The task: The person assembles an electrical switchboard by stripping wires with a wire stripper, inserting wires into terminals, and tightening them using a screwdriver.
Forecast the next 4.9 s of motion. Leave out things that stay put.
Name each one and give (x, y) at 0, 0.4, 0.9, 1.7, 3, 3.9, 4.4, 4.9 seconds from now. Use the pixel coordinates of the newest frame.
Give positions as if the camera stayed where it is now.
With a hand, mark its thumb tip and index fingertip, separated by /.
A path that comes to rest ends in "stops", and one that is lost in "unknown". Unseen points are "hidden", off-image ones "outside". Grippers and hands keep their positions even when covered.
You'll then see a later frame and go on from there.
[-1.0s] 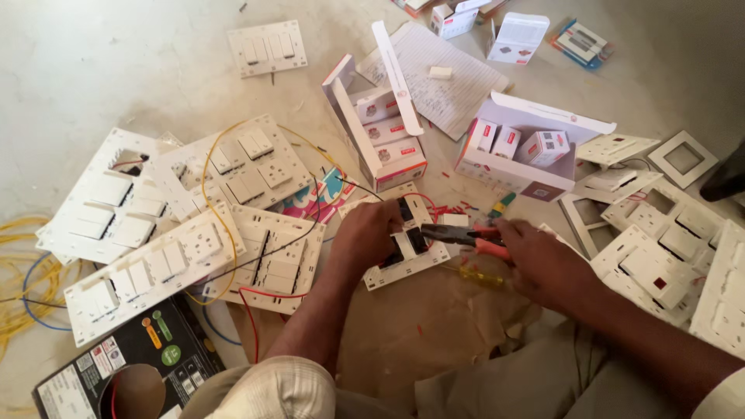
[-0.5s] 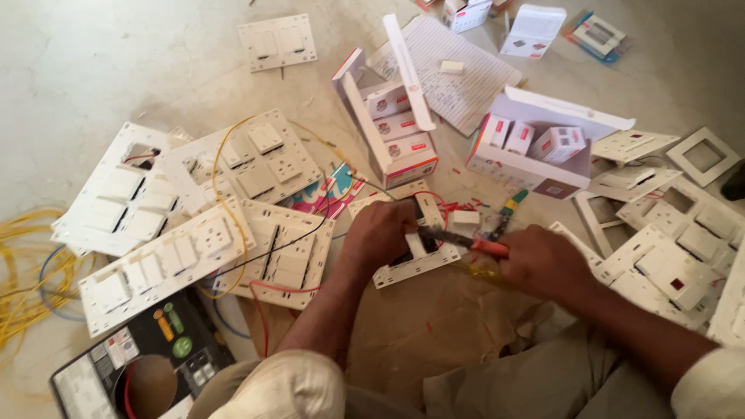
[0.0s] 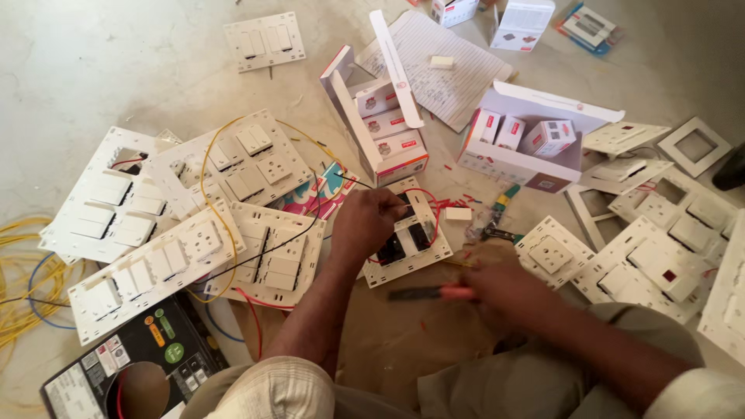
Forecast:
red-handled pliers: (442, 292) (426, 311) stops
yellow-handled screwdriver: (479, 270) (476, 267) (472, 263) (431, 228) (426, 232) (427, 240) stops
long red wire: (256, 303) (259, 304) (259, 308) (384, 323) (405, 338) (410, 332) (412, 333) (420, 336)
left hand: (403, 209)/(401, 205) (403, 214)/(401, 211) (386, 214)/(395, 213) (418, 235)/(406, 197) (407, 240)/(401, 244) (396, 273)/(399, 245) (397, 270)/(405, 247) (398, 272)/(407, 246)
right hand: (472, 302)/(464, 288) (468, 278)/(471, 263) (476, 266)/(473, 253) (421, 233)/(418, 240) (419, 242)/(425, 238) (426, 251)/(432, 250) stops

